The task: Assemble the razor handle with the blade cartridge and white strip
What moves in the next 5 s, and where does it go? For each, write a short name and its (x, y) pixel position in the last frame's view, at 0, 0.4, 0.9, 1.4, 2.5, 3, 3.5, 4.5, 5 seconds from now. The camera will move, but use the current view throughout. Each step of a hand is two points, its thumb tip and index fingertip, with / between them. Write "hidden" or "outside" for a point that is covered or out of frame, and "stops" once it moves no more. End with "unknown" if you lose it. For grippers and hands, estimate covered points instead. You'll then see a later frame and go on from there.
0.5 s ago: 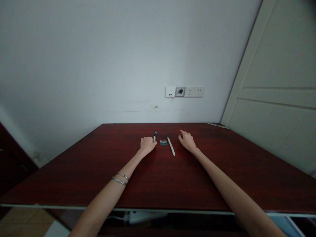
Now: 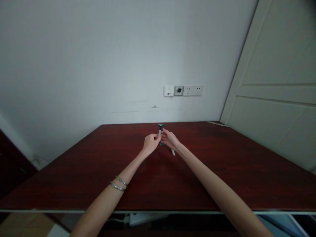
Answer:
silver and black razor handle: (160, 134) (162, 135) (166, 137) (163, 142) (164, 144) (165, 145) (165, 146) (165, 143) (165, 143)
razor blade cartridge: (161, 125) (163, 126) (162, 126) (159, 132) (160, 134) (159, 135) (158, 136) (149, 138) (150, 140)
left hand: (161, 136)/(159, 142) (163, 137)/(163, 144) (152, 128)/(154, 134) (155, 125)/(163, 128) (157, 128)/(167, 131) (157, 129)/(167, 131) (158, 131)/(168, 133) (146, 129)/(154, 133) (147, 128)/(155, 134)
right hand: (163, 129)/(159, 133) (163, 133)/(161, 134) (164, 132)/(165, 133) (160, 137)/(161, 139) (162, 134)/(161, 139) (161, 135)/(161, 140) (160, 136)/(161, 141) (162, 132)/(162, 138) (161, 132)/(161, 138)

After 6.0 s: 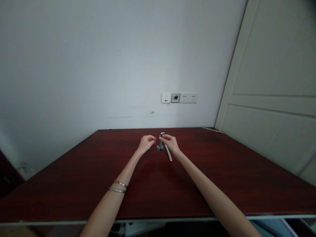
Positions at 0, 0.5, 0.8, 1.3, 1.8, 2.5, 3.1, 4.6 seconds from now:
silver and black razor handle: (161, 140) (158, 139) (156, 140) (157, 142) (155, 139) (157, 140) (158, 140) (155, 141)
white toothbrush: (168, 151) (168, 151) (167, 151) (166, 147) (167, 131) (169, 136) (169, 137) (165, 144)
left hand: (154, 142)/(156, 140) (162, 144)/(163, 144) (158, 143)/(158, 144) (158, 145)/(159, 146) (156, 142)/(157, 141) (158, 145)/(159, 143) (160, 145)/(159, 143) (156, 144)/(158, 142)
right hand: (160, 138)/(160, 137) (158, 139)/(158, 136) (165, 144)/(166, 143) (167, 150)/(167, 149) (168, 135)/(165, 129) (170, 143)/(165, 135) (170, 143)/(166, 135) (167, 147)/(163, 139)

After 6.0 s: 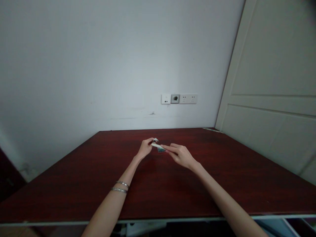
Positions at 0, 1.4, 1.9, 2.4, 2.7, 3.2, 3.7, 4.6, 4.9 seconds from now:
white toothbrush: (165, 149) (168, 140) (168, 141) (167, 140) (175, 139) (165, 138) stops
left hand: (155, 143)/(158, 142) (155, 142)/(157, 139) (156, 143)/(158, 141) (156, 143)/(158, 140) (157, 141)/(156, 139) (160, 143)/(161, 141) (161, 144)/(162, 143) stops
right hand: (168, 152)/(161, 146) (169, 142)/(165, 138) (169, 142)/(165, 138) (169, 142)/(165, 139) (176, 140)/(172, 136) (166, 140)/(162, 134) (167, 141)/(163, 135) stops

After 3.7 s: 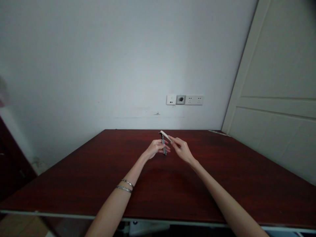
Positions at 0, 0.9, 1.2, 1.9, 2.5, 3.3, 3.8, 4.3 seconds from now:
silver and black razor handle: (163, 144) (163, 144) (163, 144) (158, 139) (158, 140) (158, 139) (160, 143) (161, 145)
left hand: (166, 145)/(167, 144) (167, 146)/(167, 145) (166, 146)/(166, 144) (160, 144)/(160, 142) (160, 144)/(160, 142) (159, 144)/(159, 141) (163, 142)/(163, 144) (164, 144)/(164, 145)

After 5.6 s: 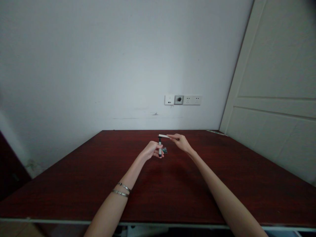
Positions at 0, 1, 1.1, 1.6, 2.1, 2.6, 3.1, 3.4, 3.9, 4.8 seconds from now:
white toothbrush: (171, 137) (173, 132) (174, 133) (168, 149) (165, 146) (166, 148) (167, 148) (166, 150) (166, 150) (166, 144)
right hand: (171, 138)/(167, 135) (173, 133)/(171, 132) (174, 133)/(171, 134) (166, 145)/(164, 152) (164, 142)/(162, 148) (166, 143)/(164, 149) (166, 143)/(164, 149) (165, 144)/(164, 150) (165, 143)/(163, 149) (165, 140)/(163, 146)

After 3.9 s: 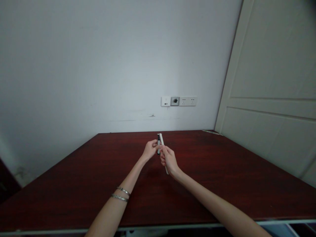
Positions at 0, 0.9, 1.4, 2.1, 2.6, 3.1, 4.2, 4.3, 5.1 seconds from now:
silver and black razor handle: (159, 143) (159, 143) (159, 144) (158, 146) (159, 148) (159, 149) (158, 148) (158, 148) (158, 142)
white toothbrush: (164, 151) (164, 146) (162, 152) (168, 138) (168, 137) (169, 137) stops
right hand: (162, 145)/(161, 151) (162, 141)/(161, 147) (161, 145)/(160, 152) (168, 139)/(164, 136) (167, 137)/(164, 136) (167, 137)/(165, 135) (168, 138)/(166, 136) (168, 138)/(166, 136) (171, 136)/(168, 135)

